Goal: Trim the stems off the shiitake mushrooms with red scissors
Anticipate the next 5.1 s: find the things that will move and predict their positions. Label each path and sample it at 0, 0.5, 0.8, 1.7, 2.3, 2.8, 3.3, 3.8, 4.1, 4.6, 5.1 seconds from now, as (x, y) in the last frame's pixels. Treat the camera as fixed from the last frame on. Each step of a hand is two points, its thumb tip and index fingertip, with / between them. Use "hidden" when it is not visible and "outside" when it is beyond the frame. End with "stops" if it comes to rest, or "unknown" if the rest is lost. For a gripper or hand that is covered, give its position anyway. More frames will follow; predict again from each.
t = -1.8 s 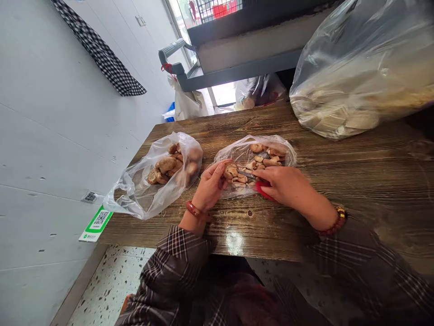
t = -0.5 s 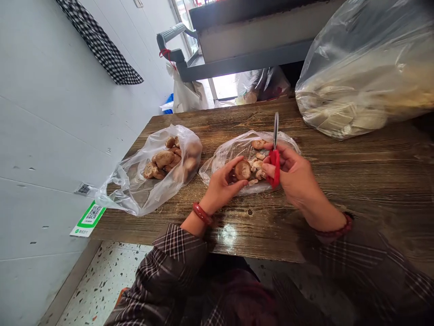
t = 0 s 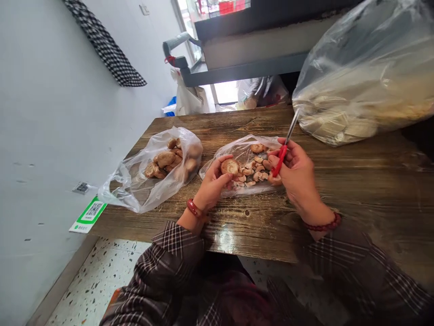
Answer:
red-handled scissors: (283, 151) (288, 151) (284, 153) (307, 140) (305, 140) (302, 143) (276, 157) (256, 174) stops
shiitake mushroom: (230, 168) (174, 153) (152, 175) (153, 181) stops
shiitake mushroom: hidden hidden hidden hidden hidden hidden (231, 153) (221, 159) (222, 159) (222, 163) (226, 165)
left hand: (238, 174)/(236, 158) (177, 159)/(176, 144) (157, 175)/(159, 165) (261, 174)/(265, 168) (251, 164)/(255, 158) (264, 168)/(265, 167) (232, 159)/(225, 154) (224, 167)/(224, 150) (225, 170)/(222, 149) (221, 172)/(225, 148) (220, 156)/(228, 155)
right hand: (270, 157)/(278, 141) (270, 158)/(279, 142) (267, 161)/(276, 145) (297, 140)/(299, 126) (295, 141)/(298, 130) (291, 143)/(294, 133) (265, 160)/(268, 142) (257, 179)/(248, 163) (258, 180)/(249, 166) (260, 175)/(249, 161) (259, 181)/(251, 168)

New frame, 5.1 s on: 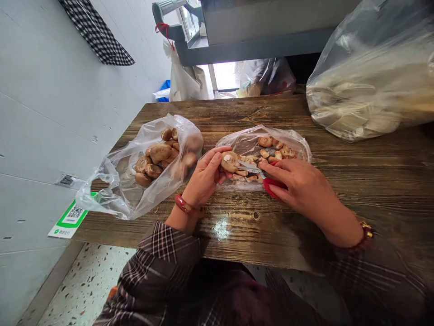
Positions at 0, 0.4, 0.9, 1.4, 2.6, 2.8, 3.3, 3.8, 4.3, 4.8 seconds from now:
shiitake mushroom: (230, 162) (234, 162) (237, 165) (233, 162) (235, 159) (231, 157) (231, 162) (236, 162) (239, 166) (235, 163)
left hand: (223, 152)/(231, 150) (238, 170)/(238, 151) (240, 172)/(241, 156) (236, 168)/(234, 153) (241, 169)/(232, 148) (233, 164)/(229, 149) (229, 157)/(233, 152) (241, 170)/(240, 155) (243, 173)/(244, 158) (233, 160)/(237, 158)
right hand: (268, 181)/(258, 166) (268, 182)/(260, 168) (268, 185)/(259, 172) (268, 183)/(259, 173) (264, 184)/(255, 174) (268, 179)/(258, 164) (269, 179)/(258, 166) (268, 181)/(259, 168) (270, 185)/(263, 178) (266, 184)/(257, 168)

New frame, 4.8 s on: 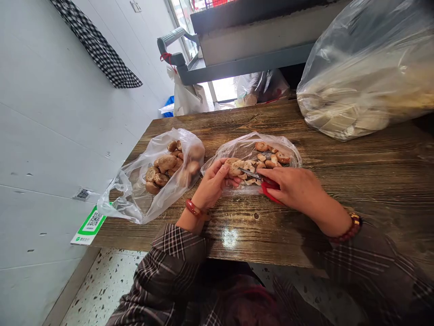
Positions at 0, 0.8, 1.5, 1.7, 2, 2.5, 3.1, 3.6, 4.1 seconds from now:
red-handled scissors: (262, 180) (265, 181) (265, 180) (269, 175) (276, 167) (265, 167) (271, 163) (292, 153) (292, 152)
shiitake mushroom: (234, 168) (235, 166) (231, 166) (231, 165) (241, 172) (248, 177) (241, 170) (233, 170) (158, 162)
left hand: (231, 164)/(236, 163) (239, 172)/(239, 161) (234, 170)/(238, 163) (234, 169)/(234, 160) (247, 184)/(241, 164) (256, 191)/(253, 166) (249, 181)/(243, 159) (236, 176)/(235, 163) (164, 165)/(162, 147)

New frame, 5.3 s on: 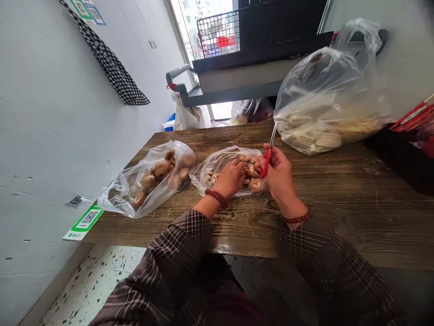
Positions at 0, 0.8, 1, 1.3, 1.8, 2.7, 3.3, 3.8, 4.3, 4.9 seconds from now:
red-handled scissors: (269, 153) (245, 167) (237, 177) (237, 181) (238, 182) (239, 185) (240, 182) (241, 188) (239, 183) (238, 185)
shiitake mushroom: hidden (214, 158) (208, 159) (204, 162) (206, 164) (214, 164) (212, 164) (216, 171) (206, 162) (210, 164)
left hand: (242, 175)/(249, 171) (213, 163)/(211, 160) (211, 166)/(210, 155) (212, 172)/(210, 158) (219, 177)/(212, 162) (221, 175)/(216, 163) (215, 170)/(217, 165) (217, 172)/(223, 169) (213, 172)/(211, 159) (219, 176)/(216, 162)
right hand: (256, 157)/(263, 147) (240, 173)/(238, 159) (239, 180)/(233, 168) (240, 184)/(235, 174) (241, 187)/(235, 176) (240, 188)/(235, 180) (242, 184)/(238, 173) (244, 190)/(238, 183) (240, 188)/(233, 179) (235, 192)/(233, 185)

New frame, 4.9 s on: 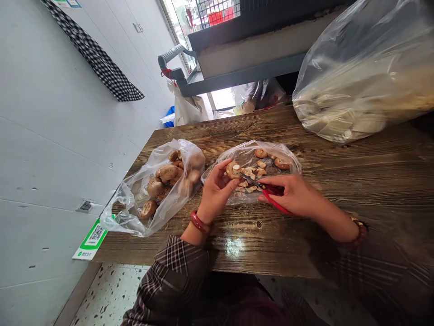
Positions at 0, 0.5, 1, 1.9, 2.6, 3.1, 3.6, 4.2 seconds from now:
red-handled scissors: (262, 187) (263, 188) (263, 186) (263, 183) (273, 177) (308, 154) (321, 146) (289, 170)
shiitake mushroom: (234, 170) (237, 172) (240, 174) (231, 169) (152, 182) (154, 185) (155, 189) (155, 189)
shiitake mushroom: hidden hidden hidden hidden hidden (288, 190) (286, 185) (232, 169)
left hand: (241, 180)/(233, 162) (242, 182)/(236, 164) (245, 183)/(238, 166) (232, 174)/(227, 161) (164, 186)/(158, 172) (189, 180)/(191, 172) (284, 183)/(278, 182) (239, 166)/(236, 157)

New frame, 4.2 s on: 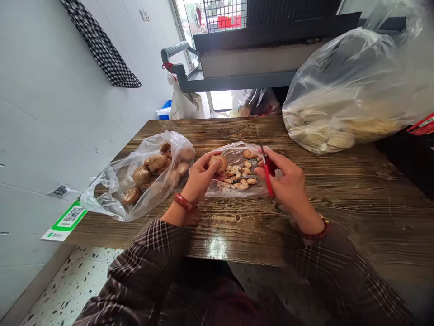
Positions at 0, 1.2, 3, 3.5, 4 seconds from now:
red-handled scissors: (267, 169) (247, 185) (242, 175) (246, 183) (246, 185)
left hand: (225, 163)/(224, 155) (227, 180)/(225, 161) unknown
right hand: (255, 169)/(257, 149) (248, 189)/(244, 176) (245, 183)/(244, 175) (248, 187)/(242, 177) (248, 188)/(243, 178)

